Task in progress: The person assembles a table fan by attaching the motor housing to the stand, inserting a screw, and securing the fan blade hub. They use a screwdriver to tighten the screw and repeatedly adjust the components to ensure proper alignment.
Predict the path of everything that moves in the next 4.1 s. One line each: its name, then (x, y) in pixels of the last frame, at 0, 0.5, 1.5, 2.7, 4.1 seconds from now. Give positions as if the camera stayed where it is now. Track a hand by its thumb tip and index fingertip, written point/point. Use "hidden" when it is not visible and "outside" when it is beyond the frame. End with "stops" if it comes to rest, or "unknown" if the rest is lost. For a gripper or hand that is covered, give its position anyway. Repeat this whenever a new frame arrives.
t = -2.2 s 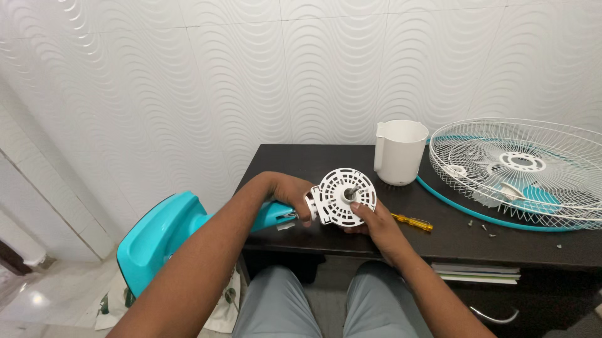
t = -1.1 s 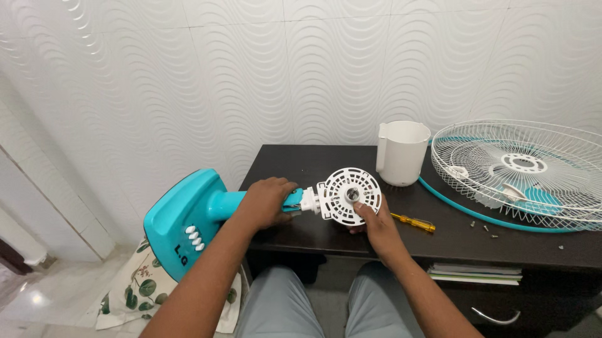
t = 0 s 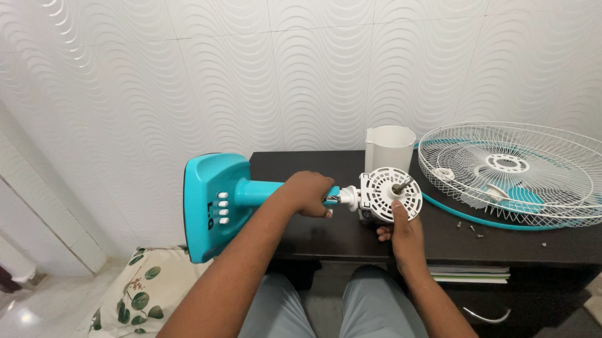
yellow-handled screwdriver: hidden hidden (428, 211) (422, 212) (415, 199)
left hand: (326, 217)/(323, 196) (332, 228)/(331, 190) (325, 217)/(330, 189) stops
right hand: (397, 203)/(383, 207) (388, 206)/(383, 203) (430, 217)/(437, 206) (424, 217)/(427, 207) (420, 191)/(419, 183)

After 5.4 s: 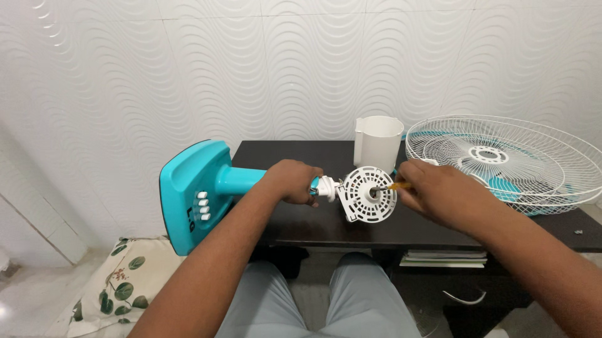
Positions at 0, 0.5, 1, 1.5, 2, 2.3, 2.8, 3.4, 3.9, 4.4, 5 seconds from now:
yellow-handled screwdriver: (399, 186) (405, 186) (401, 187) (401, 188) (400, 190) (395, 188) (389, 189) stops
right hand: (398, 194)/(408, 182) (410, 193)/(408, 176) (403, 196)/(407, 180) (405, 197)/(409, 185) (405, 199)/(410, 187) (400, 196)/(409, 190) (394, 186)/(406, 198) (400, 195)/(398, 187) (401, 196)/(399, 188) (409, 197)/(394, 184) (396, 192)/(402, 190)

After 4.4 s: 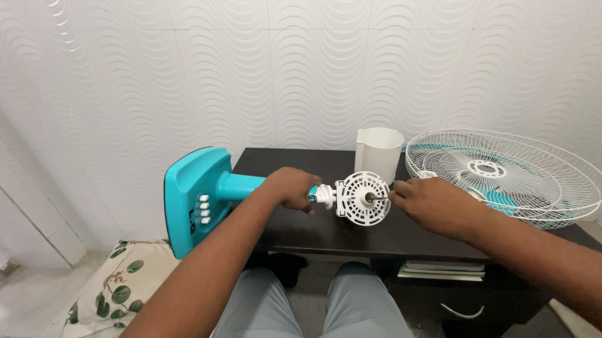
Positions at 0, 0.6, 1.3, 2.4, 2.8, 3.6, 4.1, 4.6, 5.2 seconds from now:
yellow-handled screwdriver: (386, 198) (388, 198) (411, 211) (401, 224) stops
right hand: (409, 208)/(394, 195) (396, 202)/(402, 200) (416, 214)/(418, 212) (460, 226)/(462, 226) (458, 232)/(472, 233) (467, 229)/(472, 233) (465, 238)/(469, 238) (454, 245)/(457, 245) (444, 254)/(447, 252)

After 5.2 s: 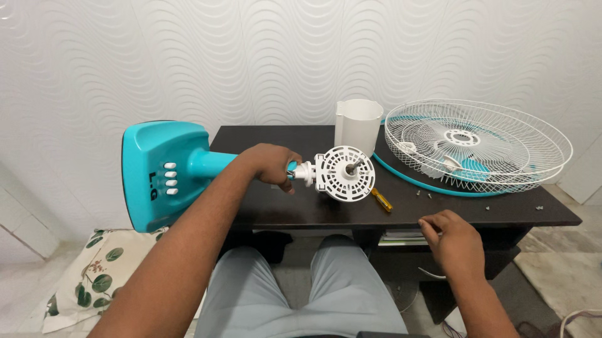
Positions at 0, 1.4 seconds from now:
right hand: (421, 224)/(424, 221) (351, 191)/(350, 180)

